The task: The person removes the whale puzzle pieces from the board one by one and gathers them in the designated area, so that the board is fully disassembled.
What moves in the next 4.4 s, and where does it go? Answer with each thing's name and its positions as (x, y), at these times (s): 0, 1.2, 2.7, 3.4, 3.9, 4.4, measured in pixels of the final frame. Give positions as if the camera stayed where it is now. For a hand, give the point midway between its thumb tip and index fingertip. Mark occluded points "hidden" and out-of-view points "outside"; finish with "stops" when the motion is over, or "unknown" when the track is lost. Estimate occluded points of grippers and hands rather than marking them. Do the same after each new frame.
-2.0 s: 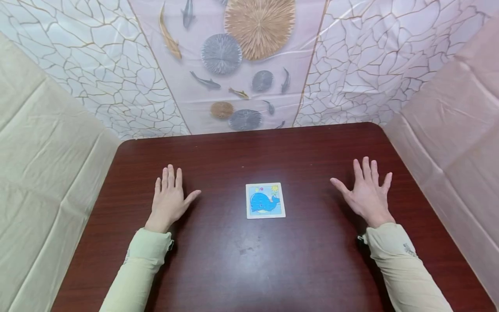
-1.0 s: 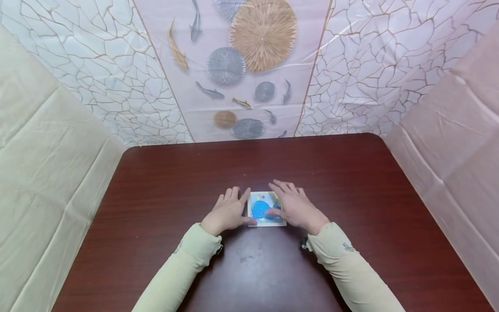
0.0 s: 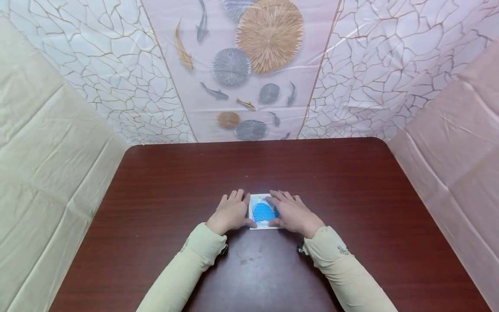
right hand: (271, 209) (261, 204) stops

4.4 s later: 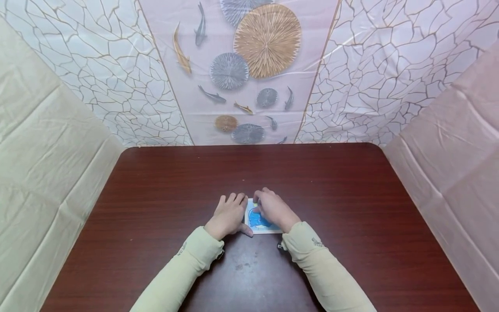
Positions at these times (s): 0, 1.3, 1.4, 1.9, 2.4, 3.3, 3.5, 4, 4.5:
pale blue corner puzzle piece with whale head: (253, 206) (253, 204) (253, 204) (253, 203) (253, 203) (253, 202) (253, 201) (254, 201) (282, 191)
right hand: (259, 206) (258, 204) (258, 204) (259, 202) (257, 202) (257, 200) (257, 200) (259, 201) (287, 189)

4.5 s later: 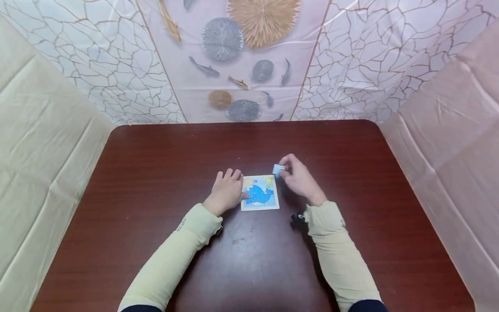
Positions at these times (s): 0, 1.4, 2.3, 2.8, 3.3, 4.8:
pale blue corner puzzle piece with whale head: (278, 171) (296, 181) (296, 182) (296, 182) hidden (295, 183)
right hand: (284, 170) (301, 178) (301, 178) (302, 177) (270, 179) (259, 186)

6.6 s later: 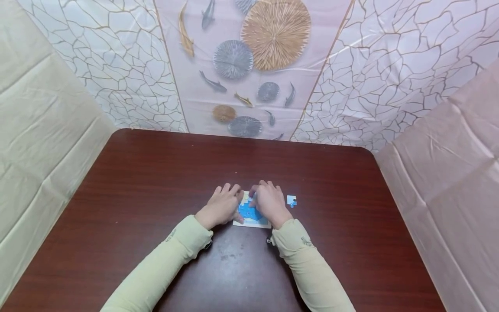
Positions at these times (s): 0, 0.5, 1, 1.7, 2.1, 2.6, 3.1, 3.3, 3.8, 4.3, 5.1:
edge puzzle piece with pink spot: (252, 197) (251, 198) (252, 197) (251, 197) (253, 195) (251, 200) (299, 188) (310, 197) (309, 201) stops
right hand: (255, 200) (256, 198) (255, 199) (254, 198) (255, 197) (253, 201) (301, 187) (313, 192) (315, 197) stops

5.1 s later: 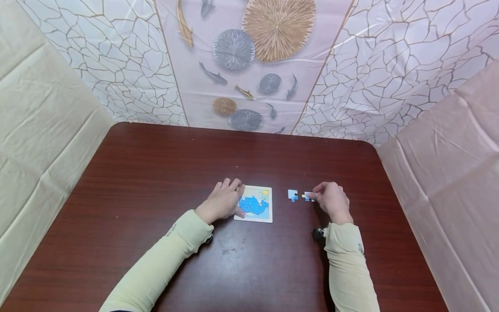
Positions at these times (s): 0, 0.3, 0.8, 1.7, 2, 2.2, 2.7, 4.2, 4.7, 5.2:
right hand: (315, 192) (315, 192) (315, 192) (317, 192) (314, 187) (301, 185) (267, 196) stops

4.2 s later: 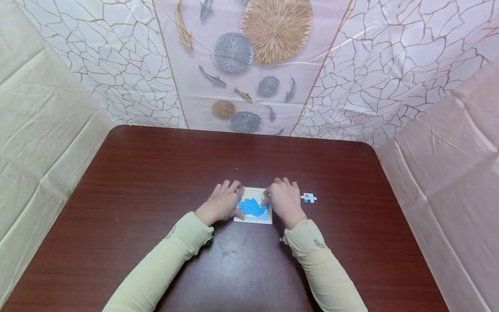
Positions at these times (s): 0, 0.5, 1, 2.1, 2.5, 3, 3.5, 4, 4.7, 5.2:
corner puzzle piece with yellow sun: (266, 195) (266, 195) (266, 194) (265, 194) (266, 195) (265, 194) (265, 194) (265, 195) (327, 190) (326, 197)
right hand: (268, 199) (268, 200) (269, 198) (270, 197) (270, 197) (271, 196) (270, 197) (268, 197) (330, 187) (332, 194)

